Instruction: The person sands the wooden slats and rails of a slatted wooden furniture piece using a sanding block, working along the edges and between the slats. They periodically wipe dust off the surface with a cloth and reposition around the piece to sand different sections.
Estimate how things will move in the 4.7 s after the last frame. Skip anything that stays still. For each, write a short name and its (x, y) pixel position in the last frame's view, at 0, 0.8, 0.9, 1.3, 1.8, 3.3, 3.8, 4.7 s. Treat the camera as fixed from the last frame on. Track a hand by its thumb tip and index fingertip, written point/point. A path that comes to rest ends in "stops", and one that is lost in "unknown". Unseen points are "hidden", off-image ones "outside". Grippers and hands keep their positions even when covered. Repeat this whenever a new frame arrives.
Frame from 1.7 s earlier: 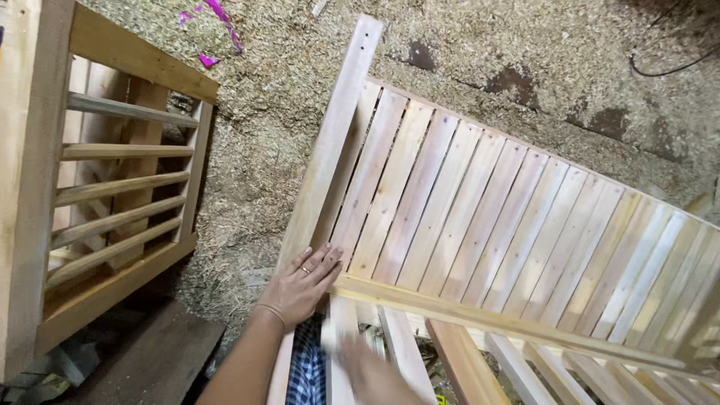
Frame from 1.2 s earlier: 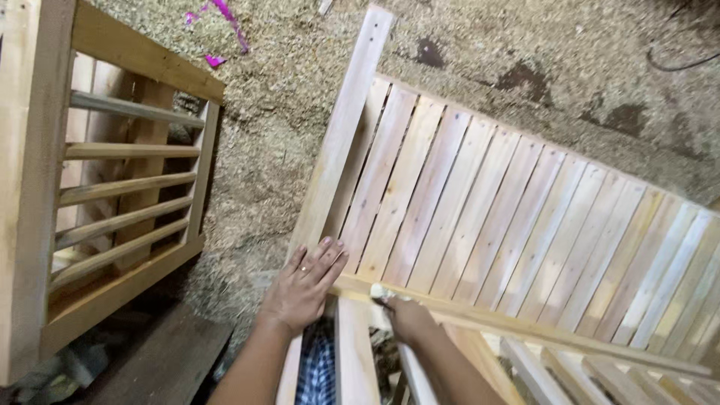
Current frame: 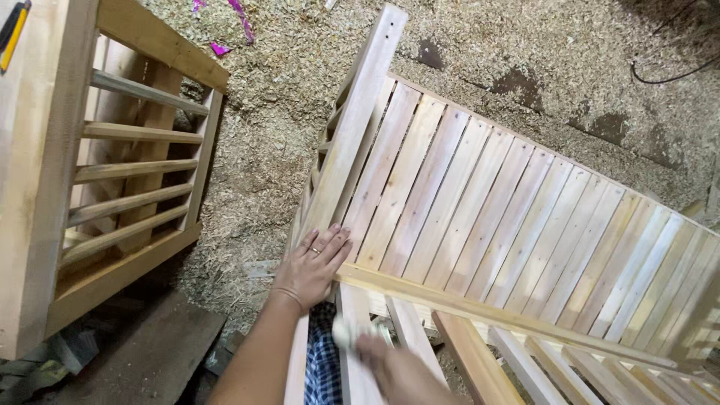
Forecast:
maroon sandpaper sheet with printed white back: (351, 334) (349, 309) (348, 292) (356, 337) (356, 356) (345, 317) (386, 319) outside
left hand: (337, 275)/(349, 240) (336, 271)/(353, 243) (335, 271)/(353, 243) (334, 280)/(348, 247) (341, 277)/(352, 242) (335, 273)/(348, 237) (361, 328)/(321, 294) (341, 302)/(327, 280)
right hand: (364, 336)/(354, 325) (358, 331)/(357, 320) (353, 310)/(352, 299) (364, 353)/(359, 342) (371, 385)/(363, 364) (360, 334)/(351, 323) (391, 338)/(385, 325) outside/(392, 402)

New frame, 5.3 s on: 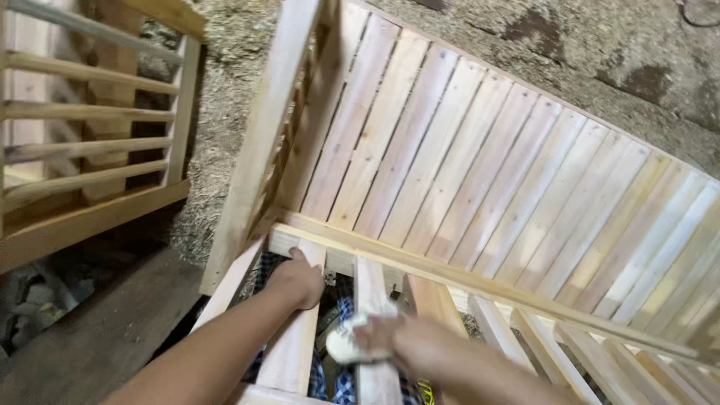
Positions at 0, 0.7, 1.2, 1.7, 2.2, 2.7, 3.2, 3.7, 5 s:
maroon sandpaper sheet with printed white back: (356, 340) (341, 354) (339, 323) (370, 330) (362, 350) (365, 350) (419, 289) (425, 282) (427, 322)
left hand: (316, 266)/(287, 246) (316, 263)/(287, 242) (320, 262)/(288, 241) (317, 264)/(289, 242) (313, 261)/(287, 242) (309, 261)/(284, 242) (331, 268)/(320, 235) (386, 317)/(353, 271) (385, 311)/(351, 266)
right hand: (370, 336)/(350, 327) (364, 335)/(359, 325) (356, 319)/(354, 312) (388, 343)/(378, 329) (376, 358)/(369, 344) (379, 352)/(374, 343) (415, 316)/(402, 289) (421, 296)/(418, 282) (428, 339)/(420, 333)

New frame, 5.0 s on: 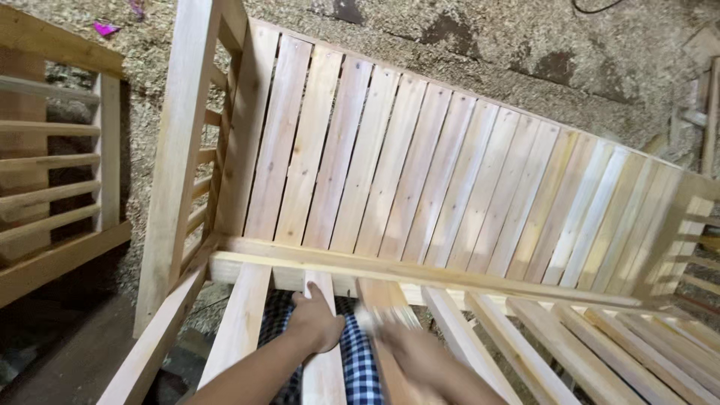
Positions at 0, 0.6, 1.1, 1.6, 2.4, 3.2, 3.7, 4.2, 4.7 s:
maroon sandpaper sheet with printed white back: (385, 321) (396, 341) (373, 301) (364, 276) (442, 372) (396, 290) (398, 299) stops
right hand: (386, 337)/(381, 333) (400, 358)/(391, 346) (374, 327)/(365, 315) (366, 292)/(361, 280) (444, 373)/(434, 360) (405, 316)/(399, 305) (407, 322)/(398, 309) (415, 328)/(408, 314) (411, 323)/(406, 312)

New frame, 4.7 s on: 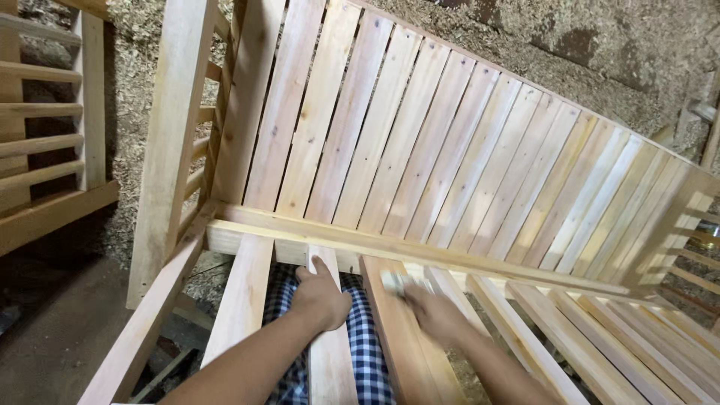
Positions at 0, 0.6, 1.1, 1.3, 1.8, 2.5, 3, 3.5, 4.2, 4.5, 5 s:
maroon sandpaper sheet with printed white back: (402, 283) (383, 292) (494, 361) (554, 361) (547, 366) (499, 296) (437, 308) (429, 339) (399, 288) (396, 320) (389, 284)
left hand: (346, 294)/(306, 256) (345, 296)/(306, 256) (403, 313)/(379, 282) (442, 358)/(425, 312) (433, 358)/(421, 316) (509, 290)/(497, 274) (433, 323)/(428, 316) (437, 365)/(431, 353) (416, 311)/(407, 305) (410, 343)/(404, 324) (401, 306)/(397, 289)
right hand: (411, 305)/(406, 293) (392, 315)/(385, 294) (495, 377)/(481, 347) (543, 374)/(537, 365) (544, 380)/(529, 375) (524, 295)/(508, 287) (476, 280)/(467, 277) (450, 296)/(458, 294) (438, 293)/(437, 264) stops

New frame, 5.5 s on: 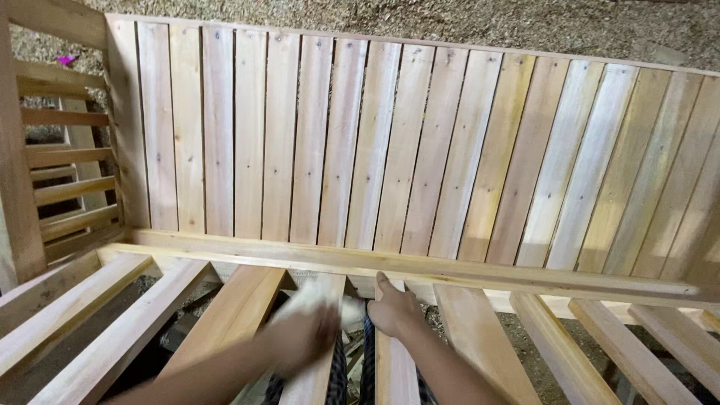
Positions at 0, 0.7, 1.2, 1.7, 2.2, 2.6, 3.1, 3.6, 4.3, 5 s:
maroon sandpaper sheet with printed white back: (321, 305) (304, 346) (317, 343) (293, 389) outside (329, 317) (336, 274) (342, 272) (309, 345) (296, 379)
left hand: (326, 337)/(332, 317) (305, 363)/(318, 338) (318, 364)/(333, 340) outside/(325, 395) outside (326, 347)/(339, 331) (345, 291)/(348, 283) (351, 288)/(351, 279) (302, 371)/(310, 353) (293, 402)/(308, 390)
right hand: (375, 307)/(383, 269) (374, 302)/(385, 273) (375, 303)/(385, 274) (374, 301)/(385, 272) (376, 301)/(385, 270) (374, 297)/(385, 268) (377, 299)/(390, 269) (376, 296)/(396, 267) (373, 298)/(393, 269) (400, 280)/(413, 255)

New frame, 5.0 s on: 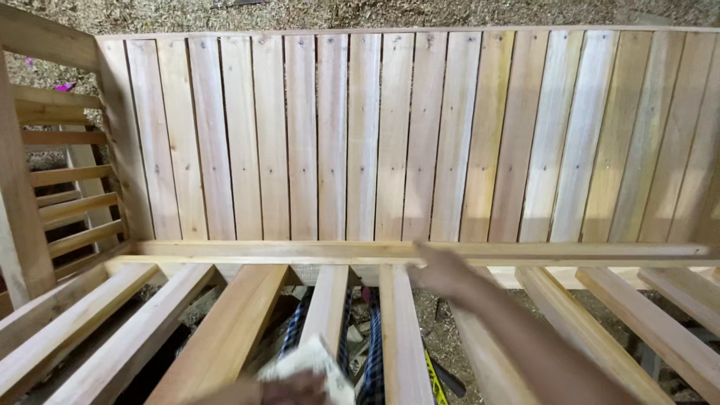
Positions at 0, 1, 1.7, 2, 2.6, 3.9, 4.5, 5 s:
maroon sandpaper sheet with printed white back: (309, 371) (393, 266) (392, 323) (393, 270) (385, 274) (430, 350) (446, 366) (432, 324)
left hand: (308, 393)/(323, 382) (371, 230)/(367, 226) (344, 278)/(314, 275) (342, 279)/(312, 274) (346, 291)/(321, 282) (342, 282)/(318, 278) stops
right hand: (405, 264)/(416, 240) (401, 254)/(394, 246) (398, 345)/(381, 319) (392, 293)/(392, 271) (381, 298)/(379, 286) (431, 354)/(416, 339) (441, 359)/(424, 346) (439, 337)/(419, 317)

